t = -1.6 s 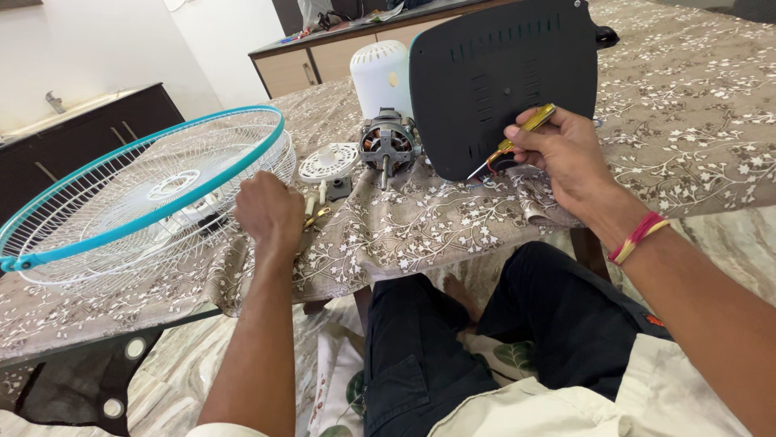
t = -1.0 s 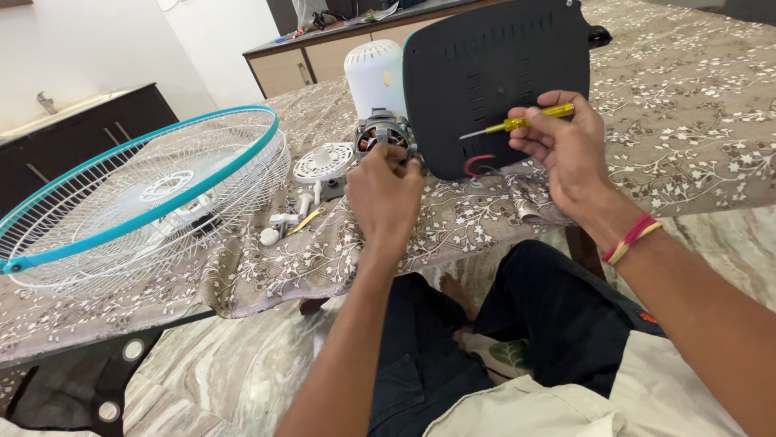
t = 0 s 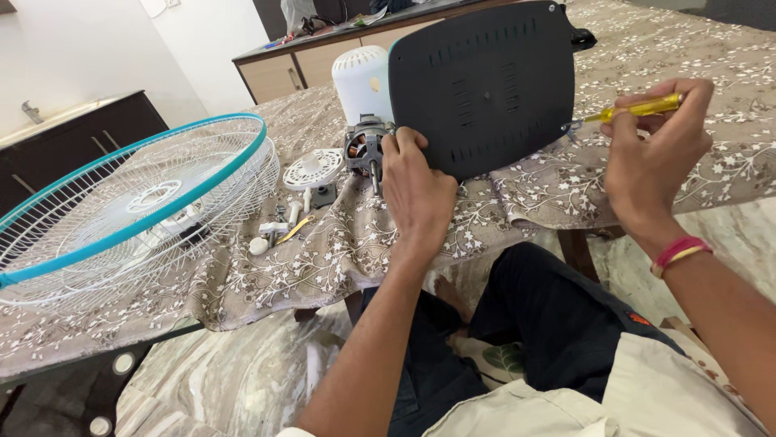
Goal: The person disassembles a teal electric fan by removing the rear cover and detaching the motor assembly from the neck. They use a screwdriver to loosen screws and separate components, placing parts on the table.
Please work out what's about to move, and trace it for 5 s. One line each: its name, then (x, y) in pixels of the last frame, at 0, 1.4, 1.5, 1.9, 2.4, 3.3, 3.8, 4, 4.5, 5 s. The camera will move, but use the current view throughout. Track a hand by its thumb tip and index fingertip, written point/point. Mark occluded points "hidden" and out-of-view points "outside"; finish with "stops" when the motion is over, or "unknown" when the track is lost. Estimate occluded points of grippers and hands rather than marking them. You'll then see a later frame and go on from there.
yellow-handled screwdriver: (624, 112) (603, 142) (603, 142) (594, 148) (579, 145) (588, 126) (579, 120) (576, 127) (575, 136) (581, 138)
black fan base cover: (485, 92) (462, 101) (462, 101) (459, 102) (457, 99) (465, 97) (461, 98) (460, 100) (446, 106) (446, 107)
teal and white fan body: (369, 85) (357, 85) (356, 84) (355, 85) (356, 84) (369, 87) (363, 87) (362, 87) (343, 87) (342, 87)
small silver screw: (565, 126) (565, 126) (565, 126) (545, 145) (539, 141) (539, 131) (536, 130) (536, 136) (531, 142) (527, 144)
left hand: (426, 175)/(417, 148) (421, 140)/(383, 149) (421, 140)/(382, 151) (420, 142)/(373, 147) (418, 142)/(363, 140) (432, 137)/(413, 139) (430, 138)/(414, 141) (422, 134)/(413, 137) (400, 143)/(381, 162) (418, 184)/(414, 105)
right hand: (636, 109)/(657, 99) (605, 131)/(626, 144) (606, 136)/(627, 142) (585, 143)/(611, 144) (571, 150)/(591, 143) (576, 123)/(586, 119) (570, 125)/(583, 110) (587, 112)/(592, 117) (571, 140)/(564, 129) (574, 135)/(589, 122)

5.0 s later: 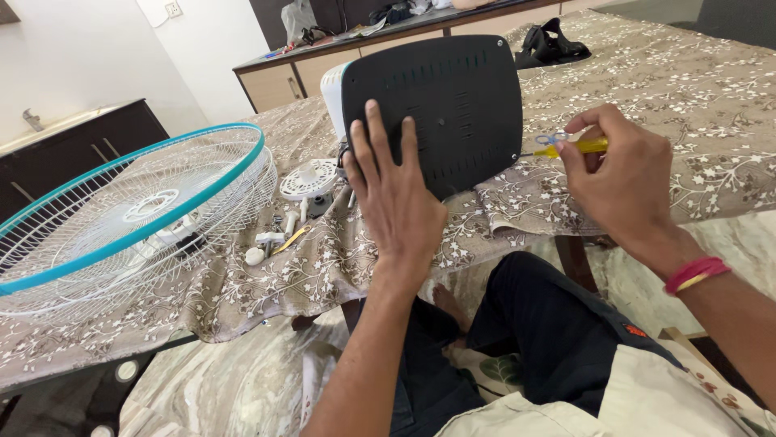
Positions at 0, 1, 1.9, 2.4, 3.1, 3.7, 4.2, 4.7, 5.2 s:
yellow-handled screwdriver: (567, 149) (568, 152) (566, 129) (517, 135) (517, 143) (521, 139) (520, 138) (522, 128) (484, 147)
small silver screw: (514, 155) (515, 154) (513, 151) (510, 151) (510, 153) (508, 152) (503, 153) (500, 153) (458, 169)
left hand: (409, 194)/(405, 117) (427, 191)/(404, 122) (426, 190)/(402, 122) (422, 191)/(401, 121) (422, 191)/(401, 122) (424, 190)/(402, 122) (425, 190)/(401, 122) (419, 174)/(404, 133) (455, 173)/(456, 167)
right hand: (561, 146)/(575, 133) (557, 143)/(575, 143) (547, 144)/(569, 165) (513, 154)/(530, 147) (514, 153)/(525, 144) (511, 151)/(531, 155) (509, 156)/(533, 144) (506, 148)/(510, 140) (463, 164)/(467, 165)

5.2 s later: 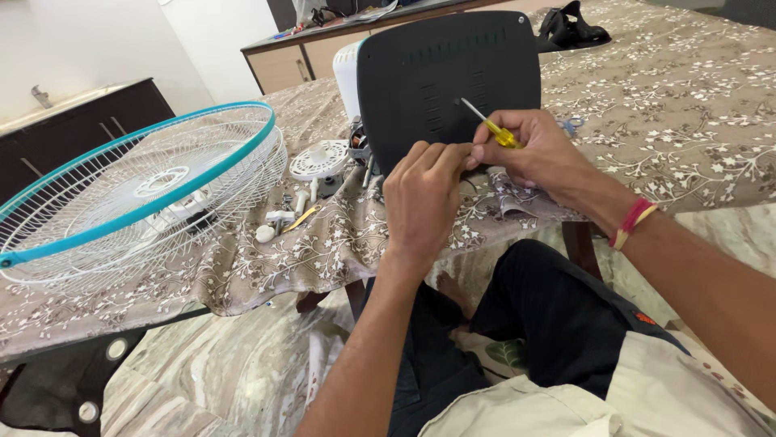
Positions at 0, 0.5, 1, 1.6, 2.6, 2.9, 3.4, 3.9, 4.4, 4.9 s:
yellow-handled screwdriver: (496, 130) (487, 127) (506, 107) (590, 45) (570, 11) (563, 10) (564, 5) (561, 9) (561, 13) (541, 13)
left hand: (467, 155)/(468, 150) (267, 184)/(276, 179) (315, 158)/(313, 152) (412, 127)/(358, 130) (408, 126)/(355, 123) stops
right hand: (475, 148)/(478, 149) (483, 134)/(475, 153) (516, 113)/(509, 103) (590, 29)/(591, 30) (562, 4)/(582, 3) (559, 22)/(580, 14) (564, 7)/outside outside/(594, 4) outside/(600, 23) (563, 9)/(574, 19)

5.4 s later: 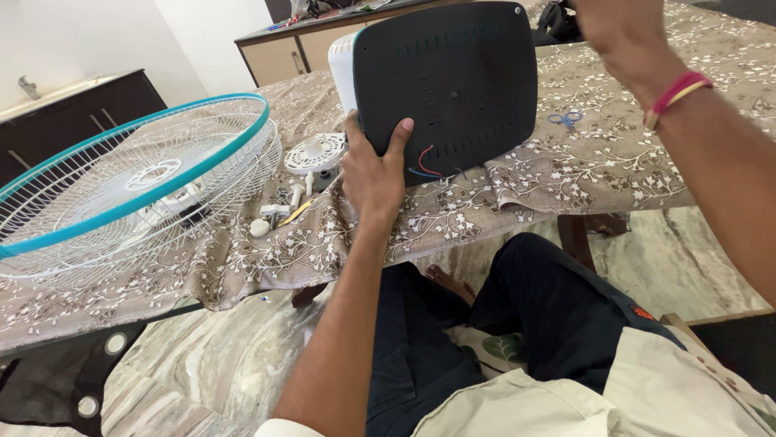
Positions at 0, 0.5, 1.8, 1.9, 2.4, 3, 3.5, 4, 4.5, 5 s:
yellow-handled screwdriver: (549, 3) (549, 0) (550, 1) (550, 2) (549, 6) (479, 81) (483, 96) (517, 84) (550, 20) (555, 22)
small silver screw: (518, 10) (515, 10) (514, 12) (513, 11) (515, 14) (420, 109) hidden hidden hidden hidden
left hand: (410, 123)/(355, 116) (410, 121)/(353, 113) (410, 121)/(355, 115) (410, 121)/(354, 115) (411, 121)/(355, 116) (402, 114)/(391, 104) (359, 132)/(357, 133) (271, 190)/(271, 194) (393, 126)/(353, 112) (415, 145)/(347, 90)
right hand: (559, 3)/(574, 24) (531, 10)/(540, 25) (515, 20)/(533, 17) (514, 15)/(532, 14) (524, 21)/(524, 16) (428, 110)/(438, 89) (438, 122)/(448, 107) (473, 110)/(477, 101) (506, 76)/(524, 33) (506, 75)/(541, 39)

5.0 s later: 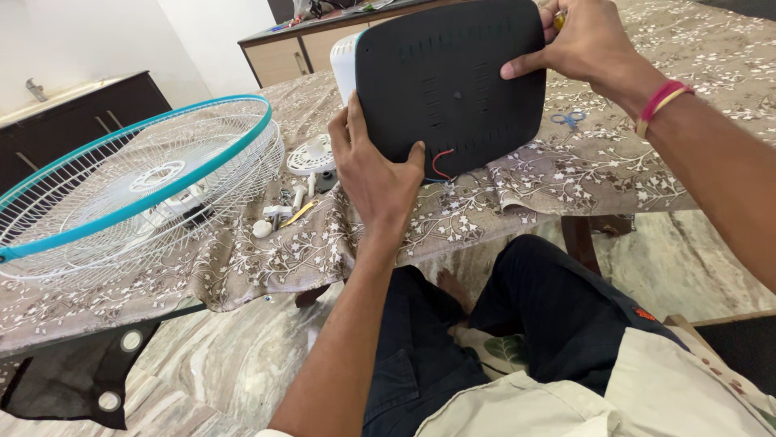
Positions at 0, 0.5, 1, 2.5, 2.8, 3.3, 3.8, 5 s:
yellow-handled screwdriver: (559, 22) (599, 49) hidden (612, 58) (598, 17) (522, 99) (498, 55) (462, 69)
black fan base cover: (453, 92) (467, 92) (590, 45) (594, 94) stops
teal and white fan body: (347, 70) (349, 65) (445, 101) (451, 95) (453, 96) (452, 97) (453, 96) (448, 104)
left hand: (418, 147)/(349, 93) (401, 121)/(358, 102) (372, 130)/(356, 129) (416, 148)/(363, 121) (410, 150)/(367, 120) (414, 149)/(368, 122) (424, 143)/(373, 124) (436, 139)/(382, 130)
right hand: (509, 76)/(544, 39) (540, 64)/(553, 54) (593, 17)/(611, 24) (607, 78)/(583, 61) (569, 16)/(566, 18) (501, 55)/(506, 83) (492, 50)/(507, 46) (444, 67)/(457, 62)

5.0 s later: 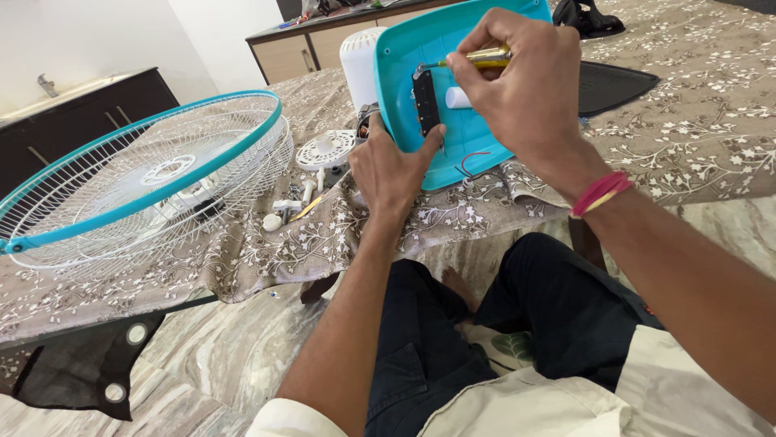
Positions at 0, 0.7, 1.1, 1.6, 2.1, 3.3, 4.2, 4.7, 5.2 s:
yellow-handled screwdriver: (473, 59) (469, 63) (466, 57) (466, 47) (464, 53) (468, 47) (444, 44) stops
right hand: (455, 58)/(468, 53) (462, 71)/(458, 67) (454, 48)/(477, 38) (445, 49)/(475, 19) (451, 62)/(460, 47) (451, 51)/(468, 43) (420, 65)/(444, 65) (420, 67)/(434, 61) (419, 69)/(429, 60)

